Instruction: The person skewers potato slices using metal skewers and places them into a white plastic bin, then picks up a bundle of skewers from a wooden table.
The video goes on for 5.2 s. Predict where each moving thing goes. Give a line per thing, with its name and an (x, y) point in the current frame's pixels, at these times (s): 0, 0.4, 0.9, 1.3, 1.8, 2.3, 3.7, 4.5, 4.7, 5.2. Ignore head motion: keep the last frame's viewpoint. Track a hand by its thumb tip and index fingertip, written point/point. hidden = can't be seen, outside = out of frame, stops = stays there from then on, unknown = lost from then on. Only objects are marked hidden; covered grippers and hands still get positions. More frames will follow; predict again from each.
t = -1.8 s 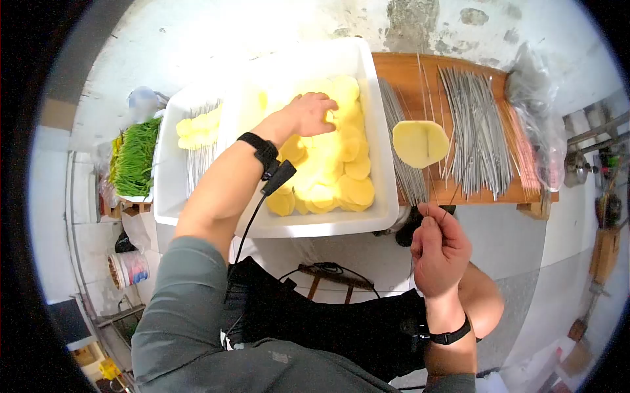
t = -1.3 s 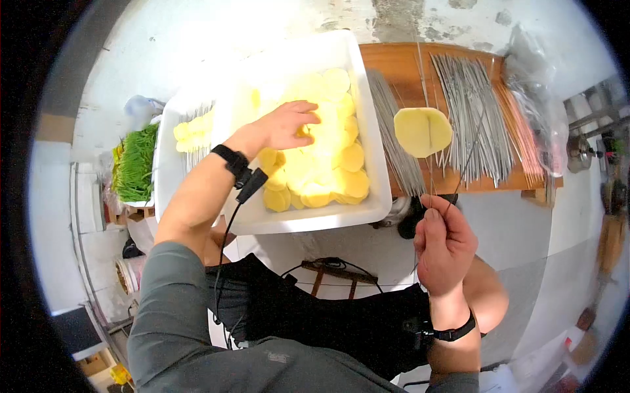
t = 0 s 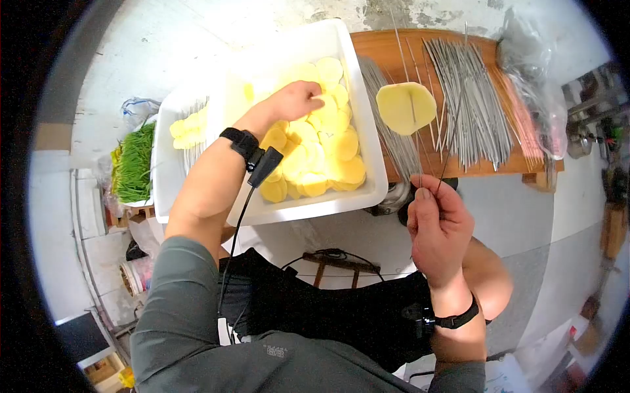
pair of metal skewers with potato slice: (414, 128) (388, 136) (331, 178) (326, 182) (329, 180) (323, 183) (324, 162) (323, 158) stops
round yellow potato slice: (323, 103) (304, 82) (260, 107) (237, 105) (242, 98) (240, 101) (278, 127) (280, 124) (283, 124) (293, 122)
left hand: (323, 100)/(317, 98) (292, 76)/(294, 78) (264, 113)/(267, 93) (235, 108)/(243, 97) (238, 101)/(248, 91) (241, 102)/(245, 94) (285, 125)/(287, 109) (284, 132)/(295, 115) (288, 135)/(298, 117) (301, 144)/(311, 133)
right hand: (419, 191)/(411, 177) (402, 190)/(394, 181) (364, 224)/(357, 217) (362, 231)/(354, 224) (358, 235)/(353, 224) (356, 236)/(351, 225) (353, 219)/(348, 211) (351, 216)/(346, 206) (350, 217)/(344, 207) (340, 221)/(343, 202)

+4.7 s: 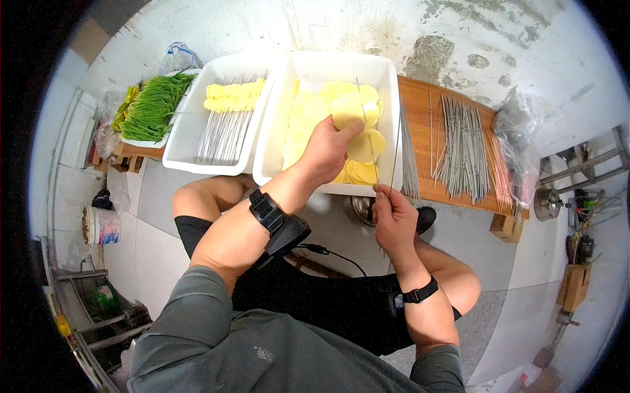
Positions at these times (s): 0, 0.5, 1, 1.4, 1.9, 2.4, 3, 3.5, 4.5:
pair of metal skewers with potato slice: (370, 146) (366, 147) (341, 132) (333, 126) (333, 126) (341, 126) (341, 126) (347, 131) (349, 133)
round yellow potato slice: (354, 112) (358, 115) (324, 88) (314, 81) (314, 81) (323, 80) (322, 79) (332, 87) (334, 90)
left hand: (361, 119)/(367, 112) (362, 129)/(365, 127) (328, 100)/(338, 98) (319, 91)/(329, 88) (319, 91)/(326, 92) (326, 92)/(329, 98) (326, 91)/(326, 101) (337, 100)/(341, 102) (341, 105)/(351, 99)
right hand: (377, 193)/(372, 187) (368, 196)/(370, 184) (370, 198)/(368, 191) (364, 201)/(364, 192) stops

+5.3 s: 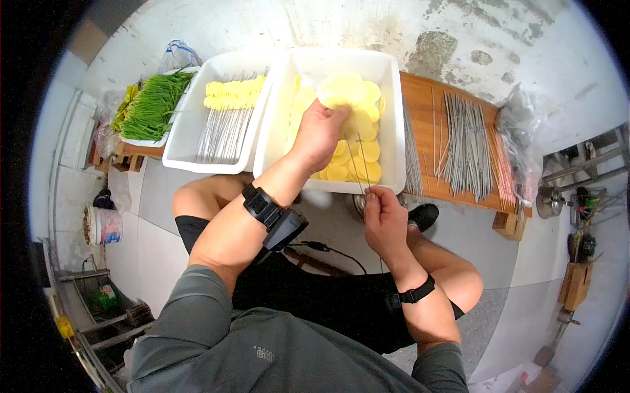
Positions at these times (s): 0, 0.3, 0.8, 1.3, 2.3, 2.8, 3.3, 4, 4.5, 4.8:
pair of metal skewers with potato slice: (355, 133) (355, 133) (358, 139) (358, 139) (361, 155) (347, 137) (230, 82) (253, 100) (254, 108) (254, 108)
round yellow potato slice: (342, 91) (341, 92) (352, 104) (353, 106) (358, 122) (345, 105) (233, 61) (260, 83) stops
left hand: (350, 104)/(355, 92) (349, 105)/(353, 92) (351, 97)/(361, 95) (343, 88)/(355, 94) (356, 103)/(364, 116) (340, 136)/(342, 140) (230, 73)/(231, 77) (253, 95)/(250, 102) (246, 108)/(242, 113) (241, 112)/(239, 115)
right hand: (370, 194)/(369, 190) (370, 195)/(368, 191) (374, 191)/(372, 188) (373, 191)/(371, 186) (373, 186)/(375, 179) (349, 192)/(346, 191) (336, 185)/(336, 179) (330, 188)/(333, 181) stops

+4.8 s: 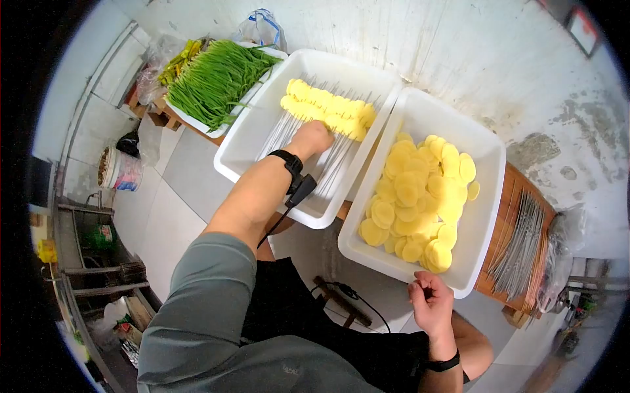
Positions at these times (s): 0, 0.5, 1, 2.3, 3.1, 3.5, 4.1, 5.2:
left hand: (327, 135)/(321, 135) (329, 133)/(322, 134) (325, 132)/(316, 132) (337, 134)/(327, 133) (333, 130)/(325, 133) (336, 125)/(326, 127) (341, 138)/(333, 144) (348, 133)/(339, 138)

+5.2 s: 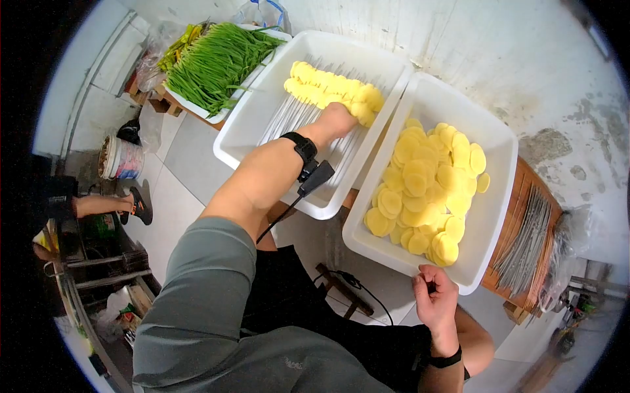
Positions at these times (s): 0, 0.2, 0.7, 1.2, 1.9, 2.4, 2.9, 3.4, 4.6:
left hand: (356, 118)/(346, 123) (360, 118)/(355, 121) (355, 111)/(347, 114) (342, 116)/(327, 116) (200, 80)/(205, 85) (203, 81)/(210, 85) (207, 81)/(212, 84) (210, 82)/(216, 85) (212, 82)/(218, 84)
right hand: (418, 277)/(422, 269) (417, 277)/(421, 269) (418, 276)/(422, 268) (420, 271)/(423, 264) (302, 101)/(320, 97) (310, 116)/(315, 115) (306, 113)/(312, 116) (299, 112)/(310, 112) (343, 115)/(366, 105)

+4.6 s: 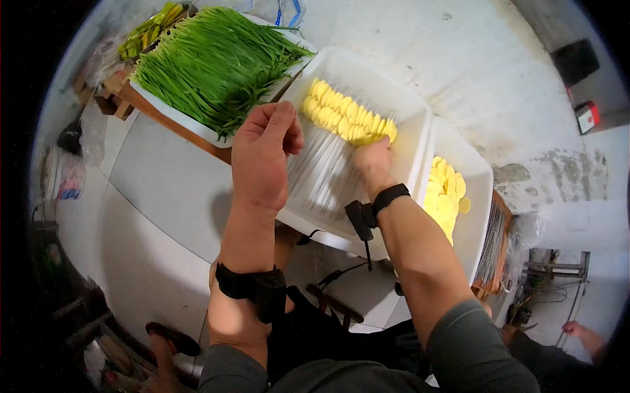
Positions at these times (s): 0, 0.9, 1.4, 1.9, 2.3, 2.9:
bundle of metal skewers: hidden hidden hidden hidden (546, 334) (473, 243)
left hand: (284, 104)/(293, 109) (283, 105)/(293, 110) (308, 103)/(312, 110) (414, 164)/(412, 170) (483, 243)/(478, 244) (446, 231)/(440, 234)
right hand: (365, 148)/(384, 139) (351, 132)/(375, 111) (375, 173)/(377, 159) outside outside (467, 247)/(466, 246)

